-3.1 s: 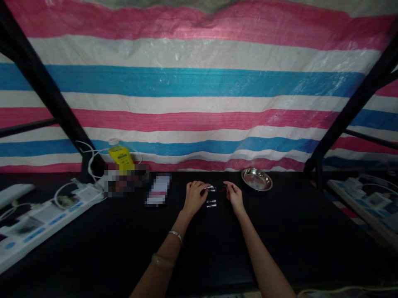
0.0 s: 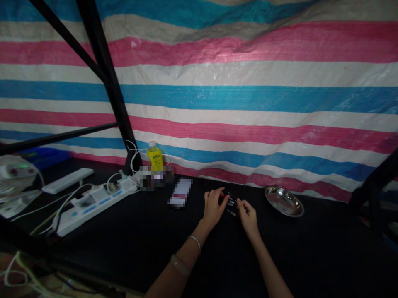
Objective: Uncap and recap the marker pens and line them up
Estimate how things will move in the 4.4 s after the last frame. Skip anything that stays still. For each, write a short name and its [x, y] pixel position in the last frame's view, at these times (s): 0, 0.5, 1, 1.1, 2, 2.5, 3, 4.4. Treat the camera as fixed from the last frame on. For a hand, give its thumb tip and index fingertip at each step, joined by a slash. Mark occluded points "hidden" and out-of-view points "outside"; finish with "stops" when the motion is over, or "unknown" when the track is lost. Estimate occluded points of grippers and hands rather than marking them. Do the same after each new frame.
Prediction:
black marker pen: [233, 214] [233, 214] [233, 214] [233, 214] [233, 214] [233, 214] [231, 214] [229, 204]
left hand: [228, 196]/[226, 190] [233, 202]/[233, 193] [230, 208]/[238, 202] [230, 207]/[237, 203] [223, 205]/[226, 204] [222, 205]/[224, 202] [218, 204]/[224, 200] [223, 194]/[225, 192]
right hand: [238, 200]/[239, 210] [238, 199]/[235, 209] [237, 202]/[238, 212] [236, 202]/[239, 213] [247, 202]/[243, 202] [238, 207]/[238, 207] [227, 215]/[230, 213] [230, 204]/[229, 206]

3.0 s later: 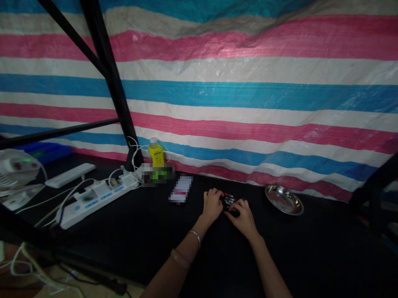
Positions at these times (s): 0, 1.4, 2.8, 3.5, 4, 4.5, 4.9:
black marker pen: [231, 211] [229, 201] [232, 209] [229, 205] stops
left hand: [218, 202]/[224, 198] [224, 192]/[225, 190] [233, 205]/[226, 205] [235, 208]/[224, 196] stops
right hand: [227, 212]/[229, 210] [230, 201]/[229, 203] [242, 202]/[241, 208] [238, 203]/[240, 199] [236, 202]/[235, 197] [238, 200]/[237, 197] [238, 199]/[238, 196]

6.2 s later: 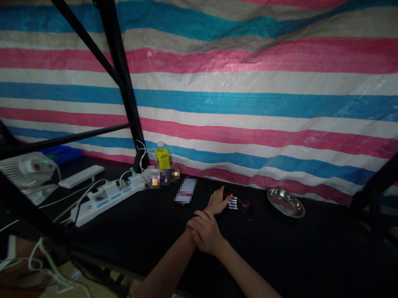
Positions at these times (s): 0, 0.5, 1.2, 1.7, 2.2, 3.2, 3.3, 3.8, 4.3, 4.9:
right hand: [191, 232]/[187, 226] [229, 201]/[224, 196] [255, 199]/[254, 203] [257, 199]/[259, 210] [253, 211]/[256, 220] [249, 213]/[253, 220] [248, 214]/[251, 220] [254, 213]/[256, 222] [256, 215]/[255, 212] [253, 206]/[254, 206]

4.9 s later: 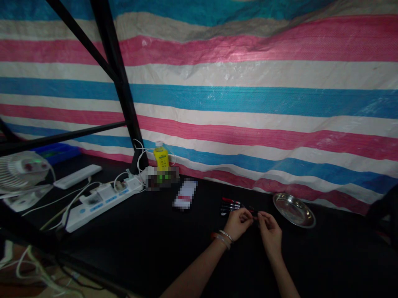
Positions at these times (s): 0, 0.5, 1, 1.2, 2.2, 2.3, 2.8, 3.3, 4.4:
black marker pen: [228, 214] [228, 214] [228, 214] [228, 214] [239, 220] [239, 219] [239, 221] [242, 223] [242, 222]
left hand: [253, 222]/[254, 219] [252, 219]/[256, 215] [252, 219]/[256, 214] [250, 219]/[255, 212] [231, 223]/[230, 217] [231, 222]/[230, 217] [232, 223]/[232, 217] [234, 219]/[234, 220] [243, 224]/[241, 222]
right hand: [258, 214]/[259, 213] [259, 214]/[259, 213] [257, 215]/[258, 214] [252, 216]/[253, 213] [261, 213]/[266, 212] [258, 213]/[263, 212] [257, 214]/[261, 212] [257, 214]/[262, 213] [250, 216]/[252, 213]

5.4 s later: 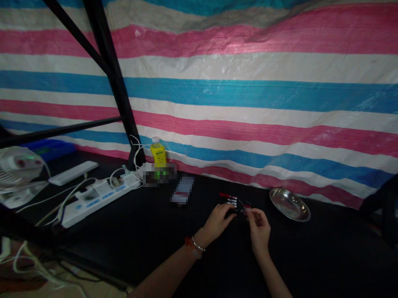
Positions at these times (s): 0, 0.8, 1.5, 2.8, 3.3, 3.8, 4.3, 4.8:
left hand: [235, 216]/[237, 210] [234, 217]/[233, 216] [225, 212]/[226, 212] [219, 201]/[218, 200] [242, 227]/[247, 222] [239, 223]/[245, 220] [237, 219]/[244, 212] [237, 215]/[241, 214]
right hand: [247, 211]/[250, 212] [255, 209]/[256, 210] [246, 210]/[246, 208] [262, 214]/[262, 205] [247, 213]/[245, 208] [246, 215]/[243, 213] [241, 217]/[238, 215] [244, 214]/[243, 211]

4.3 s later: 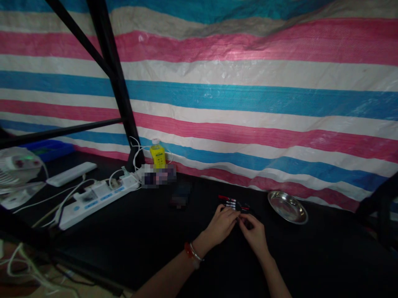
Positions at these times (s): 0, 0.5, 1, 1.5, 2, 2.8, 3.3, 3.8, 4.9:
left hand: [236, 221]/[242, 215] [236, 218]/[239, 216] [236, 216]/[238, 214] [235, 216]/[238, 214] [237, 218]/[239, 216] [238, 220]/[240, 219] [236, 219]/[238, 218] [228, 209]/[230, 209] [224, 208]/[224, 210]
right hand: [239, 219]/[237, 217] [242, 217]/[242, 214] [250, 218]/[247, 214] [254, 218]/[250, 213] [249, 212]/[249, 209] [246, 213]/[246, 208] [238, 216]/[240, 208] [250, 212]/[254, 207] [244, 203]/[247, 200]

